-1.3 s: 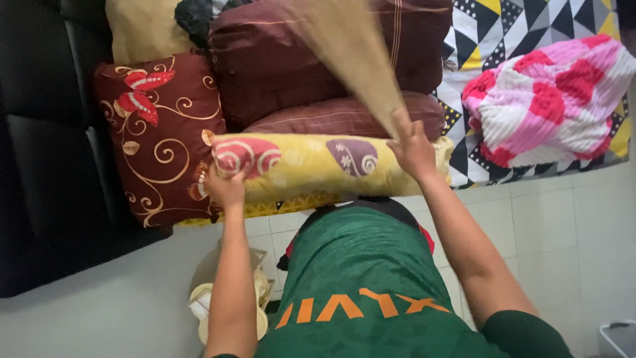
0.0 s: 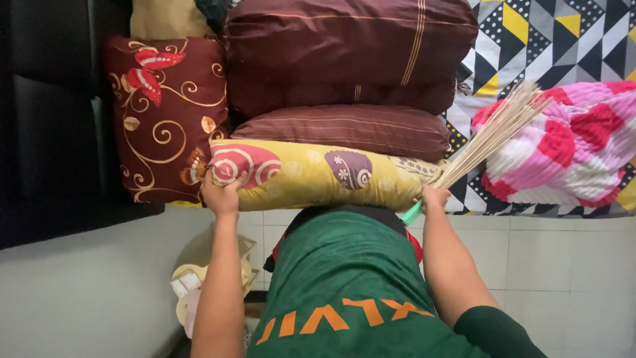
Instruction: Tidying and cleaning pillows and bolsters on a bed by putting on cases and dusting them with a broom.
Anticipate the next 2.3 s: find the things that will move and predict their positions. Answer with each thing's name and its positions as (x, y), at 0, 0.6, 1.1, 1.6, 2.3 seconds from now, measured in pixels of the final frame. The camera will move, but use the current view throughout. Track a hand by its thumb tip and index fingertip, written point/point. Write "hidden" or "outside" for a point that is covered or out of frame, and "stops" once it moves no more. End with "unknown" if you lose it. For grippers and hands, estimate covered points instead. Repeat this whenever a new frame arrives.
yellow patterned bolster: (326, 176) (311, 110) (310, 92) (311, 100) (311, 100)
stick broom with green handle: (479, 149) (476, 93) (359, 62) (311, 76) (331, 79)
left hand: (245, 172)/(226, 161) (188, 114)/(145, 93) (241, 125)/(236, 95) (266, 149)/(264, 131) (314, 176)/(315, 168)
right hand: (424, 184)/(441, 190) (452, 123)/(473, 116) (367, 133)/(391, 108) (378, 105)/(372, 80) (383, 155)/(402, 131)

